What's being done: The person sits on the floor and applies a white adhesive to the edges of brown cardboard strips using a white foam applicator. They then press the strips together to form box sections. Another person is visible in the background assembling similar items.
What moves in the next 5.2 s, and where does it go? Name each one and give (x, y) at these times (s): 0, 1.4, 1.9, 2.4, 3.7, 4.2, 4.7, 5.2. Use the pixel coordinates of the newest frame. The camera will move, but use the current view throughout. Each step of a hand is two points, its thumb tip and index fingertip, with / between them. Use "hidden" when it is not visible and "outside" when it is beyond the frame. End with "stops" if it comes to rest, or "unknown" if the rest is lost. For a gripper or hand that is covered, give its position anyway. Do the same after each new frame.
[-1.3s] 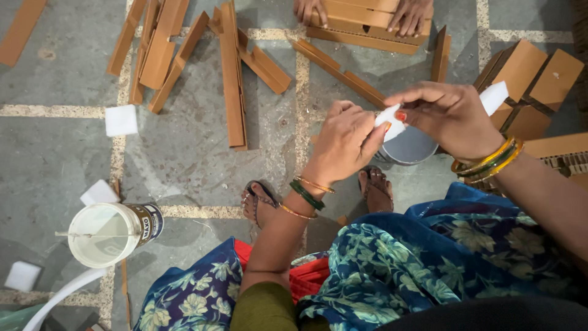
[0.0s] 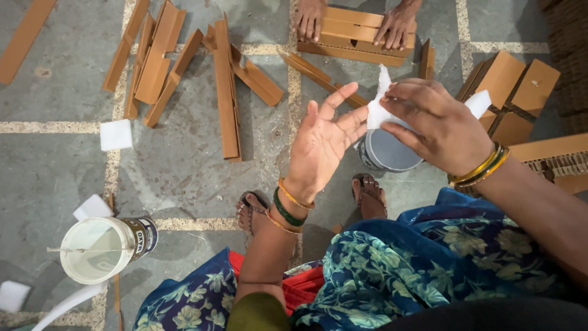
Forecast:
small white foam scrap: (379, 106) (402, 102) (382, 118) (408, 99) (327, 166) (349, 164) (365, 165) (361, 150)
left hand: (309, 102)/(356, 86) (329, 102)/(378, 102) (368, 138)/(384, 114) (322, 118)/(372, 87) (305, 149)/(361, 82) (314, 140)/(372, 86) (372, 168)/(364, 129) (363, 148)/(361, 136)
right hand: (386, 130)/(384, 104) (410, 118)/(412, 93) (410, 137)/(391, 111) (416, 110)/(412, 91) (361, 183)/(343, 164) (356, 172)/(351, 155) (381, 158)/(363, 149) (376, 164)/(363, 127)

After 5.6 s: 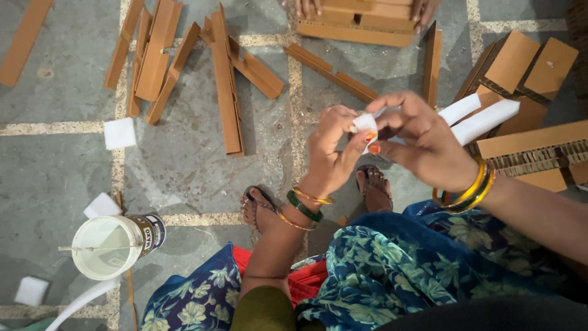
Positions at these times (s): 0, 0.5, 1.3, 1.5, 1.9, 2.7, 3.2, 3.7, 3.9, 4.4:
small white foam scrap: (365, 129) (338, 134) (339, 172) stops
short narrow white foam piece: hidden hidden hidden hidden hidden outside (361, 121) (365, 108) (367, 102) (355, 117)
left hand: (369, 133)/(358, 127) (361, 128)/(359, 94) (328, 107)/(327, 117) (324, 113)/(322, 122) (313, 107)/(306, 132) (312, 117)/(382, 135) (316, 160)/(378, 56) (348, 164)/(359, 58) (378, 132)/(383, 57) (326, 170)/(367, 53)
right hand: (376, 151)/(369, 113) (397, 120)/(393, 92) (537, 218)/(548, 205) (529, 257)/(534, 248) (472, 243)/(481, 241) outside (371, 171)/(365, 122) (371, 150)/(373, 116) (387, 129)/(378, 116) (374, 173)/(360, 120)

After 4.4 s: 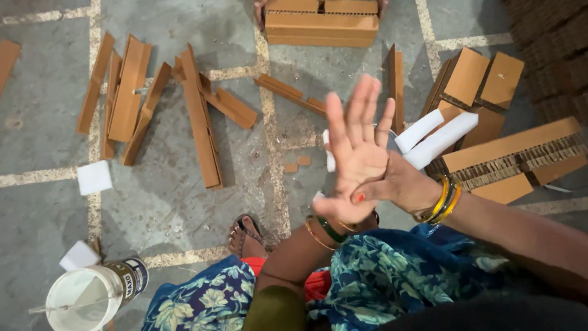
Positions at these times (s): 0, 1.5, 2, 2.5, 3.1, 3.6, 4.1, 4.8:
short narrow white foam piece: (329, 152) (308, 164) stops
left hand: (308, 209)/(333, 96) (382, 206)/(386, 173) (355, 192)/(365, 211) (420, 213)/(388, 156) (429, 193)/(422, 155) (336, 168)/(368, 126) (308, 125)/(337, 105) (344, 134)/(340, 125)
right hand: (354, 201)/(335, 151) (327, 177)/(314, 159) (373, 183)/(336, 165) (349, 150)/(363, 127) (397, 82)/(370, 104) (353, 160)/(343, 98) (415, 132)/(359, 124) (393, 174)/(359, 114)

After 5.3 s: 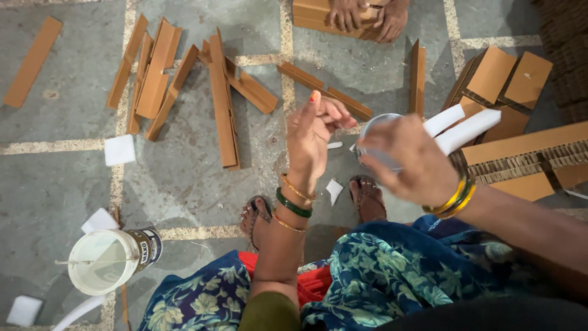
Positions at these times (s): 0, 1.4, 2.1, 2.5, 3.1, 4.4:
left hand: (310, 98)/(330, 117) (327, 109)/(390, 122) (327, 112)/(394, 109) (322, 107)/(392, 115) (345, 111)/(392, 103) (350, 120)/(390, 101)
right hand: (363, 162)/(361, 142) (406, 112)/(404, 107) (403, 113)/(396, 107) (402, 124)/(398, 116) (389, 144)/(381, 133) (372, 150)/(372, 147)

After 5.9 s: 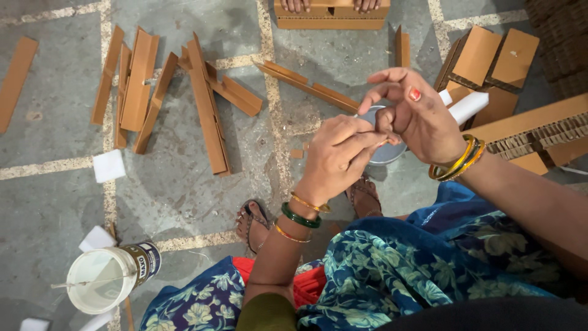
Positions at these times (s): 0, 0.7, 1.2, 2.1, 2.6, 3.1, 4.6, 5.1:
left hand: (379, 144)/(381, 137) (357, 130)/(351, 115) (344, 128)/(346, 115) (356, 141)/(355, 139) (345, 185)/(339, 181) (198, 161)/(197, 179) (310, 155)/(312, 178) (330, 170)/(336, 180)
right hand: (415, 86)/(374, 79) (379, 169)/(374, 160) (378, 168)/(375, 159) (392, 180)/(384, 181) (390, 154)/(375, 173) (451, 136)/(445, 138) (345, 158)/(340, 144) (355, 167)/(352, 159)

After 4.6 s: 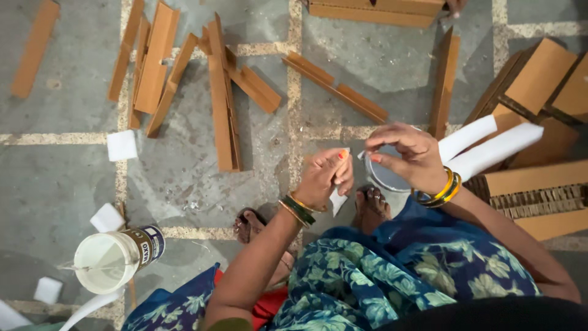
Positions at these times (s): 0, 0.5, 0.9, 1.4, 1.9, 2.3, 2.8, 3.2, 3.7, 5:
folded brown cardboard strip: (221, 95) (221, 95) (227, 94) (190, 100) (201, 125) (310, 134) (313, 130) (317, 138) (324, 140) (309, 132)
long white foam strip: (493, 151) (493, 151) (493, 151) (493, 151) (493, 151) (493, 151) (493, 151) (527, 126) outside outside
left hand: (339, 153)/(338, 176) (359, 167)/(364, 178) (235, 144)/(222, 144) (178, 135)/(175, 135) (203, 94)/(212, 85) (283, 128)/(303, 101) (280, 113)/(291, 99) (298, 149)/(287, 103) (312, 156)/(302, 97) (306, 145)/(292, 109)
right hand: (376, 160)/(373, 146) (386, 169)/(384, 161) (431, 173)/(425, 170) (440, 169)/(435, 169) (523, 139)/(525, 134) (493, 145)/(494, 139) (485, 132)/(528, 131) (484, 137)/(537, 130) (512, 121)/(559, 98) (473, 136)/(494, 119)

